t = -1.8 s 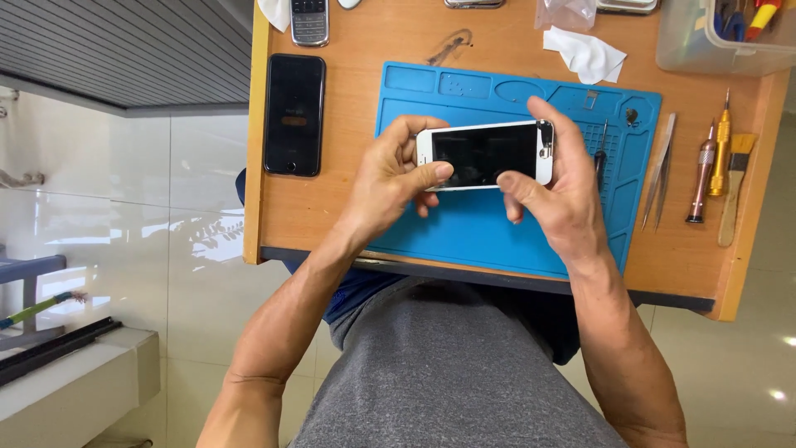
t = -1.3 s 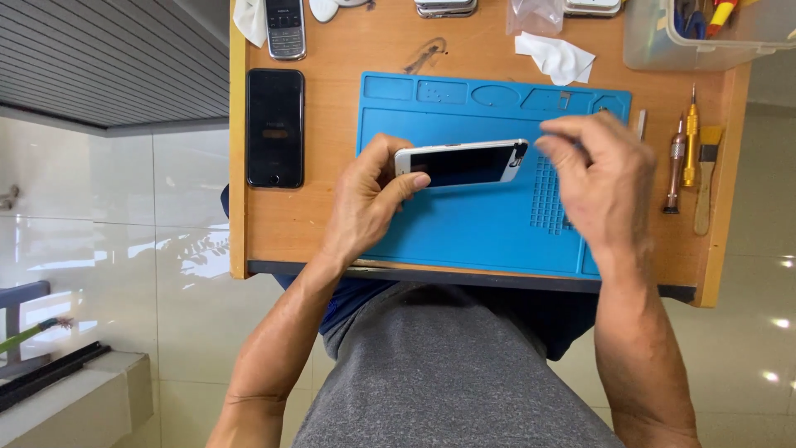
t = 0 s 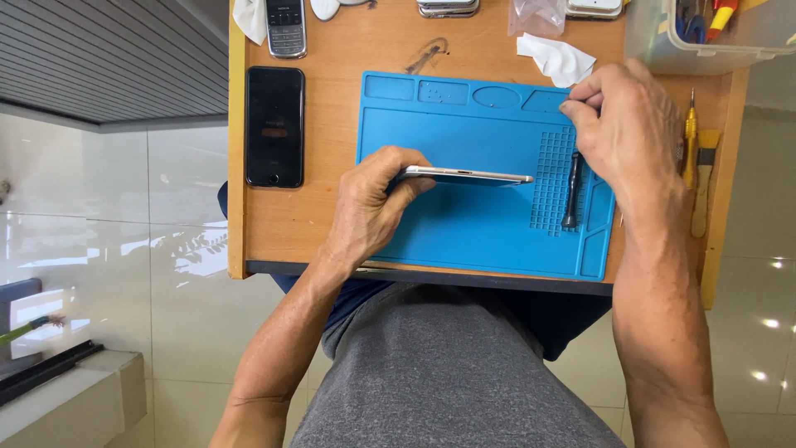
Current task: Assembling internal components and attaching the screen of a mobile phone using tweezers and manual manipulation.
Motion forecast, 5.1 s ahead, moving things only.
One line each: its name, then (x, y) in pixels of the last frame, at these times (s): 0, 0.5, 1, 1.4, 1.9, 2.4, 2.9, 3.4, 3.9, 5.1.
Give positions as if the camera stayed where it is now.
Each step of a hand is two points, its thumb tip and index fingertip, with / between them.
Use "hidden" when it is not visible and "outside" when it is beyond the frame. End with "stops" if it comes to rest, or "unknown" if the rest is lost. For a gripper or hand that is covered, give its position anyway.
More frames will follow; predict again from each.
small metal SIM tray: hidden hidden hidden hidden (540, 104) (463, 178) (461, 176) (459, 174) (461, 176) hidden
left hand: (429, 179)/(430, 172) (429, 179)/(430, 175) (430, 181)/(429, 177) (430, 182)/(430, 177) (430, 183)/(429, 181) (432, 189)/(427, 188) (433, 188)/(428, 187) (433, 188)/(428, 187) (432, 189)/(429, 188) (462, 185)/(454, 185)
right hand: (566, 103)/(579, 98) (556, 104)/(579, 100) (556, 104)/(558, 94) (552, 105)/(561, 80) (544, 111)/(546, 108) (475, 171)/(476, 181) (476, 169)/(472, 179) (472, 166)/(468, 179) (481, 171)/(474, 185) (488, 173)/(493, 184)

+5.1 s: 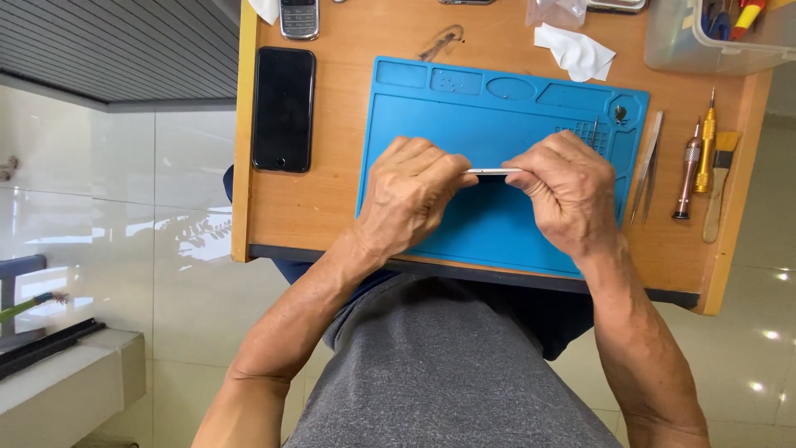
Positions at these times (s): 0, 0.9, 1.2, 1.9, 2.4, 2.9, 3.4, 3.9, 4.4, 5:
white smartphone: (488, 173) (463, 158) (463, 155) (474, 153) (471, 156) (474, 154) (475, 156) (479, 160) (479, 174) (496, 169)
white cleaning cloth: (576, 52) (576, 52) (576, 51) (477, 139) (481, 138) (505, 142) (486, 156) (527, 189) stops
left hand: (476, 172)/(466, 172) (453, 133)/(446, 137) (449, 174)/(435, 127) (433, 188)/(418, 130) (433, 189)/(418, 131) (440, 191)/(424, 124) (443, 199)/(424, 119) (443, 198)/(433, 139) (440, 181)/(429, 177) (479, 171)/(479, 166)
right hand: (501, 162)/(506, 174) (526, 169)/(525, 170) (572, 75)/(590, 48) (446, 194)/(473, 147) (442, 215)/(471, 144) (460, 222)/(495, 147) (445, 240)/(478, 163) (534, 174)/(550, 134) (498, 171)/(499, 164) (518, 154)/(503, 145)

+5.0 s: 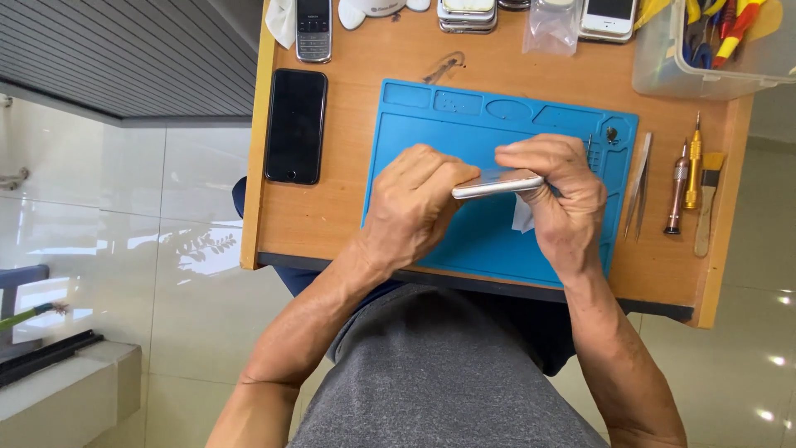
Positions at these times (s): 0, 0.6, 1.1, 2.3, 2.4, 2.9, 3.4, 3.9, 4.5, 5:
white smartphone: (494, 185) (509, 197) (507, 191) (475, 179) (474, 178) (468, 179) (476, 175) (467, 158) (466, 158) (467, 171)
left hand: (479, 187)/(478, 182) (507, 202)/(474, 205) (476, 202)/(469, 194) (451, 203)/(437, 137) (451, 203)/(435, 136) (451, 205)/(435, 139) (453, 197)/(436, 138) (451, 187)/(424, 134) (449, 188)/(424, 134) (448, 198)/(428, 142)
right hand: (514, 172)/(501, 164) (532, 199)/(532, 191) (560, 180)/(546, 175) (516, 183)/(505, 161) (508, 181)/(498, 158) (459, 175)/(450, 139) (562, 165)/(528, 154) (559, 198)/(528, 186) (494, 244)/(492, 249) (491, 222)/(505, 233)

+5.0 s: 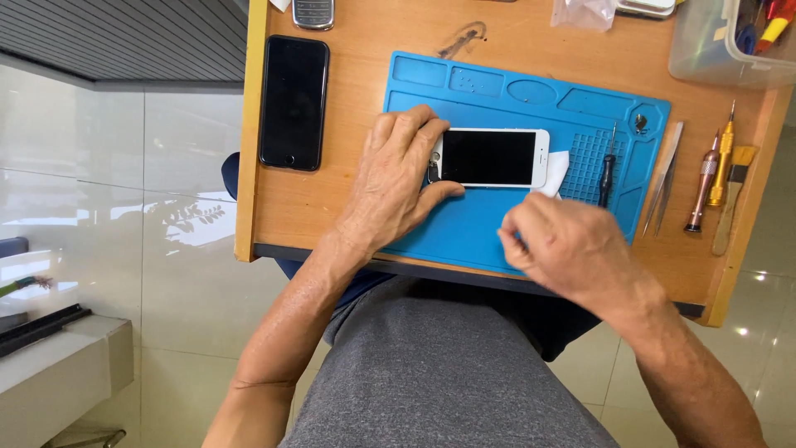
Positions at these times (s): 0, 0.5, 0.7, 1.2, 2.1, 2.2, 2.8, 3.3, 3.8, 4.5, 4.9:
white smartphone: (489, 158) (491, 165) (493, 163) (493, 164) (491, 171) (494, 170) (493, 168) (496, 170) (496, 169) (510, 181) (542, 176)
white cleaning cloth: (555, 178) (555, 178) (555, 178) (555, 178) (642, 190) (626, 178) (488, 137) (561, 176) (624, 252) stops
left hand: (466, 186)/(447, 124) (467, 192)/(449, 129) (462, 192)/(451, 125) (462, 191)/(453, 128) (461, 191)/(453, 130) (463, 194)/(455, 131) (457, 193)/(450, 131) (457, 194)/(451, 129) (452, 197)/(451, 141) (470, 130)/(479, 110) (495, 137)/(504, 132)
right hand: (511, 214)/(526, 226) (533, 100)/(533, 99) (560, 178)/(568, 155) (595, 170)/(576, 153) (622, 198)/(633, 206) (599, 189)/(611, 194) (428, 228)/(470, 140) (487, 228)/(525, 156) (552, 231)/(578, 186) (567, 186)/(550, 190) (620, 170)/(599, 171)

